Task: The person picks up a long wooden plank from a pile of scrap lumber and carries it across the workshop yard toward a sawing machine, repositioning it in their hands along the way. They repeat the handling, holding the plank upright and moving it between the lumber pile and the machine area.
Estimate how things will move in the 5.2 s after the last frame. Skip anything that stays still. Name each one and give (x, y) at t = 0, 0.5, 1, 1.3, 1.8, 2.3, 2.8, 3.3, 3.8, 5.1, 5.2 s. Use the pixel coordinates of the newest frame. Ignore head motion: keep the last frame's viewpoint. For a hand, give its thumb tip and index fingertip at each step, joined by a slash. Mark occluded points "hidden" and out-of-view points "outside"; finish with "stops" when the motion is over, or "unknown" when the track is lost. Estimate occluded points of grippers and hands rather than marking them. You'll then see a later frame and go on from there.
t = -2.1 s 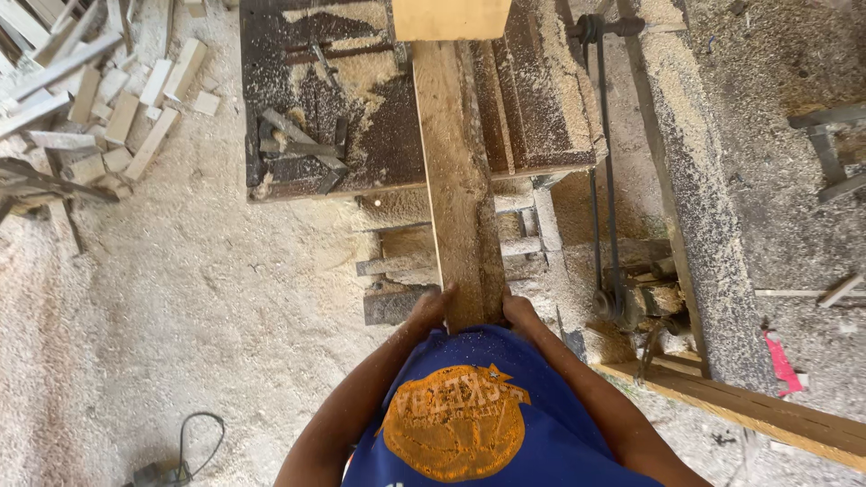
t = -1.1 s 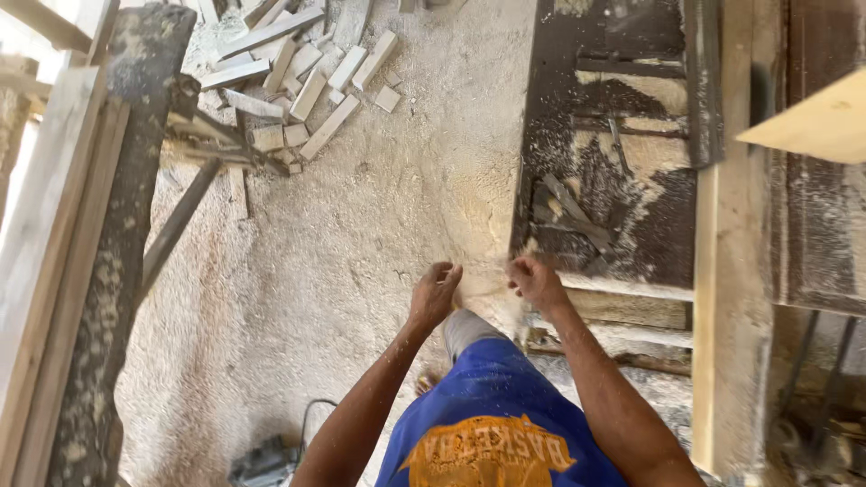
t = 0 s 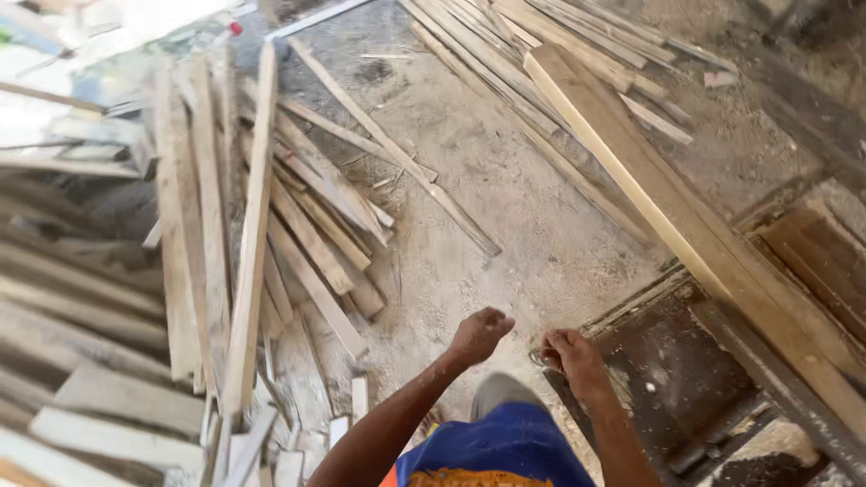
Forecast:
straight sawn wooden plank: (704, 250) (704, 250) (704, 250) (660, 320) (609, 282) (595, 265) (598, 262) (594, 261) (594, 253) (586, 228) (586, 225)
bark-edged wooden strip: (724, 237) (724, 237) (724, 237) (683, 319) (632, 280) (619, 270) (622, 270) (619, 265) (618, 261) (612, 243) (612, 240)
left hand: (510, 319)/(502, 316) (528, 178)/(522, 184) (595, 101)/(593, 106) (610, 102)/(621, 103) (580, 107)/(597, 124) (577, 106)/(585, 122) (572, 96)/(583, 117) (567, 92)/(580, 111) (565, 87)/(575, 107) (548, 59)/(561, 82) (545, 53)/(558, 77)
right hand: (556, 334)/(547, 344) (552, 171)/(542, 185) (608, 120)/(579, 146) (614, 117)/(588, 146) (610, 121)/(573, 146) (600, 123)/(568, 123) (592, 110)/(564, 111) (588, 108)/(557, 116) (592, 93)/(558, 110) (572, 61)/(545, 70) (569, 56)/(540, 65)

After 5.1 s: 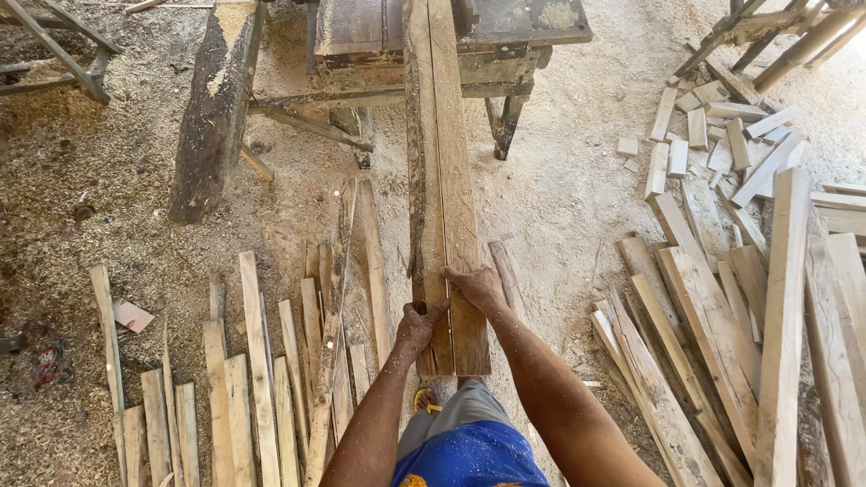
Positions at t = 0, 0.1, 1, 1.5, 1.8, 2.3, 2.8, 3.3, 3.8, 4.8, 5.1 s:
straight sawn wooden plank: (457, 179) (458, 181) (455, 216) (456, 239) (457, 254) (460, 280) (462, 311) (461, 342) (467, 372) (472, 474) outside
bark-edged wooden strip: (425, 179) (425, 181) (420, 218) (423, 239) (423, 251) (424, 272) (424, 301) (422, 324) (427, 361) (430, 450) outside
left hand: (452, 296)/(418, 301) (453, 304)/(420, 309) (452, 350)/(421, 351) (455, 371)/(418, 368) (458, 388)/(419, 384) (460, 419)/(417, 412) (462, 450)/(415, 438) (463, 486)/(415, 466) outside outside outside
right hand: (435, 268)/(458, 291) (434, 276)/(460, 300) (429, 323)/(463, 340) (434, 354)/(431, 338) (434, 359)/(460, 382) (436, 388)/(466, 415) (434, 419)/(467, 445) (433, 457)/(466, 479) outside outside outside

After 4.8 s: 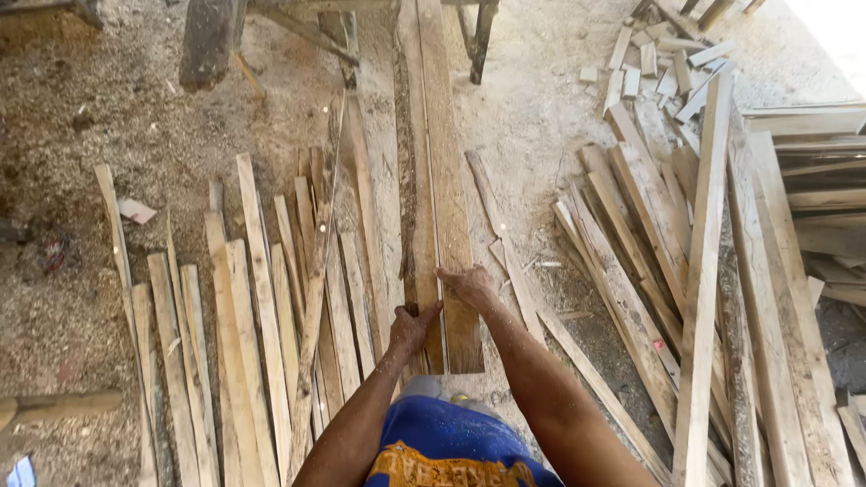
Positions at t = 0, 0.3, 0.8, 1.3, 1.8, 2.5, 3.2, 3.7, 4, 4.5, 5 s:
straight sawn wooden plank: (445, 173) (462, 214) (488, 232) (483, 216) (496, 186) (486, 205) (494, 233) (553, 285) (665, 299) (790, 272) (790, 272)
bark-edged wooden strip: (414, 173) (423, 209) (435, 221) (414, 174) (377, 55) (300, 73) stops
left hand: (447, 295)/(402, 305) (464, 337)/(412, 330) (469, 343)/(428, 340) (443, 321)/(404, 318) (389, 164)/(379, 175) (515, 197)/(513, 204) (506, 101)/(505, 123) (610, 214)/(605, 219) (740, 245)/(719, 244) outside (702, 118)/(690, 113)
right hand: (424, 265)/(454, 289) (449, 323)/(474, 332) (492, 360)/(513, 376) (494, 362)/(522, 372) (519, 375)/(544, 383) (478, 290)/(540, 263) (526, 341)/(546, 320) (673, 421)/(681, 402) (810, 464)/(838, 453) (808, 278)/(810, 271) (692, 128)/(690, 131)

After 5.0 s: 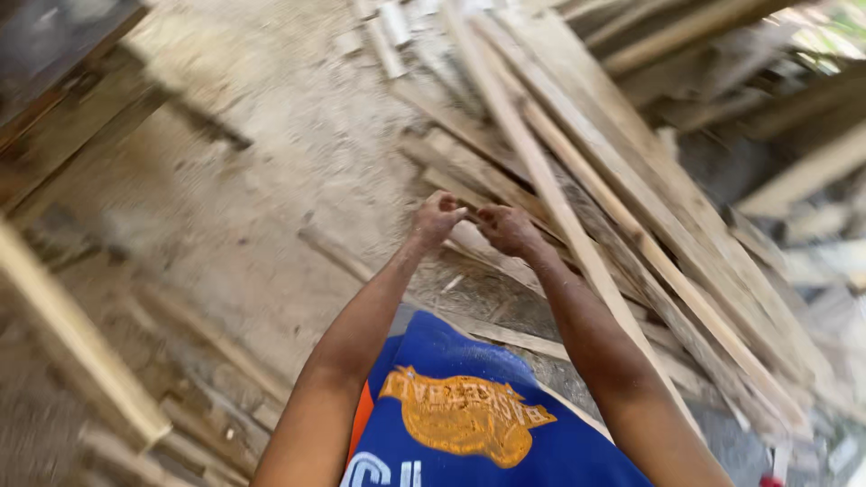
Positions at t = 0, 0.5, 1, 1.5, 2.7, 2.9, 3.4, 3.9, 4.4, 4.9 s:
bark-edged wooden strip: (61, 325) (61, 325) (61, 325) (61, 325) (61, 325) (61, 325) outside outside outside outside
left hand: (473, 203)/(458, 189) (301, 114)/(301, 116) outside outside outside outside outside outside outside outside
right hand: (470, 221)/(471, 211) (331, 115)/(329, 111) outside outside outside outside outside outside outside outside

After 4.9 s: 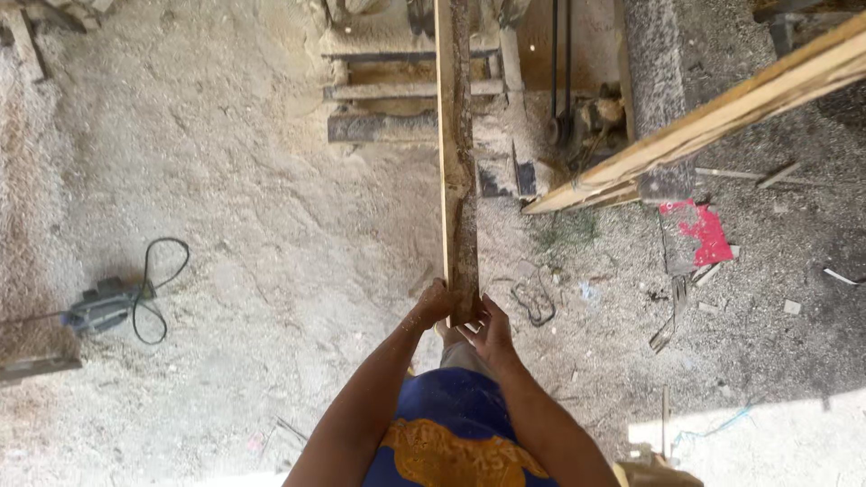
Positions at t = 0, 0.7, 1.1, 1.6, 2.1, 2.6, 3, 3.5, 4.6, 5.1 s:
bark-edged wooden strip: (456, 149) (476, 322) (478, 391) (461, 472) outside outside (452, 477) (451, 481) (449, 448) (448, 429)
left hand: (468, 289)/(449, 282) (499, 424)/(495, 419) outside outside outside outside outside outside outside outside
right hand: (481, 285)/(467, 288) (502, 476)/(483, 474) outside outside outside outside outside outside outside outside

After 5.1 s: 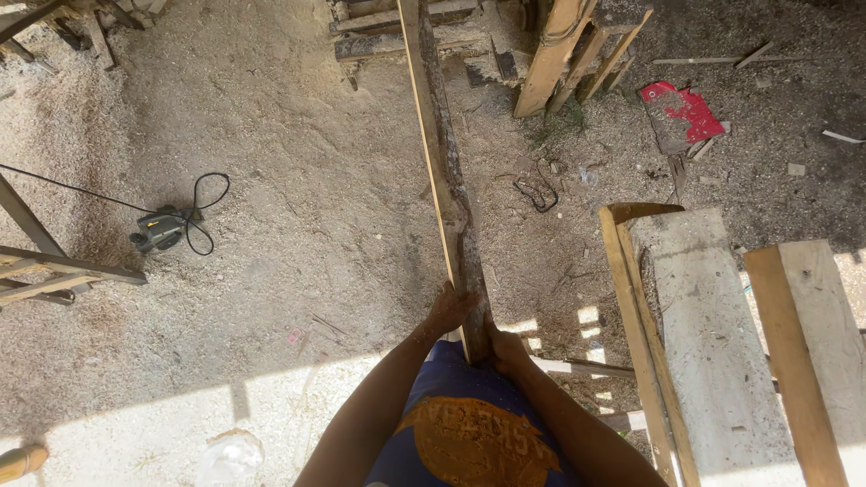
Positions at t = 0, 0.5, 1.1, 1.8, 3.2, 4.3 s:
bark-edged wooden strip: (441, 169) (440, 161) (440, 146) (439, 128) (434, 92) (429, 71)
left hand: (486, 290)/(470, 286) (482, 300)/(466, 293) (473, 279)/(465, 293) (466, 257)/(467, 268) (456, 216)/(468, 238) (449, 188)/(459, 210)
right hand: (486, 305)/(470, 330) (483, 291)/(467, 312) (481, 274)/(466, 296) (477, 255)/(465, 281) (469, 219)/(449, 234) (461, 187)/(441, 204)

